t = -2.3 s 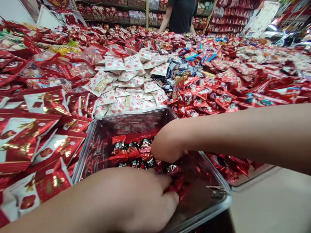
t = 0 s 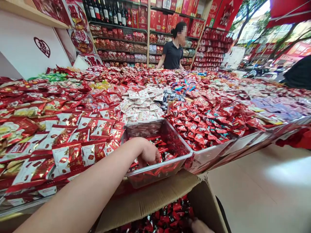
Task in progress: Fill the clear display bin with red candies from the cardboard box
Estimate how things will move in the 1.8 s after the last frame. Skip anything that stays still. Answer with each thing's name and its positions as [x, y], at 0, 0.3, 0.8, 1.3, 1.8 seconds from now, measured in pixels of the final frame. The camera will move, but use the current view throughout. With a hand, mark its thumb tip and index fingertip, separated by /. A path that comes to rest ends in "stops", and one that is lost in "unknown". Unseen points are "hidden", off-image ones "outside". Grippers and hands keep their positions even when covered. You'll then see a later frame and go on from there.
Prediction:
red and black wrapped candy: hidden hidden [184, 196] outside [179, 191]

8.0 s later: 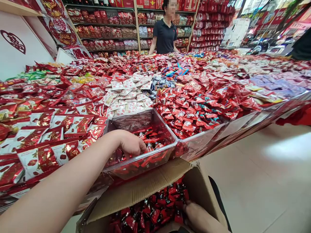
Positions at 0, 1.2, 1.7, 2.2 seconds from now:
left hand: [137, 158]/[150, 163] [142, 152]/[149, 153] [143, 154]/[148, 152] [147, 147]/[148, 147]

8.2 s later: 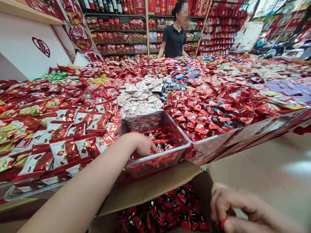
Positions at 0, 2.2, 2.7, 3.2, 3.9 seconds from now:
left hand: [147, 161]/[160, 161] [154, 164]/[162, 160] [156, 163]/[164, 162] [147, 155]/[158, 154] [145, 153]/[159, 158]
right hand: [222, 221]/[224, 227] [155, 135]/[156, 134] [170, 143]/[170, 144] [166, 138]/[168, 139] [166, 135]/[165, 138]

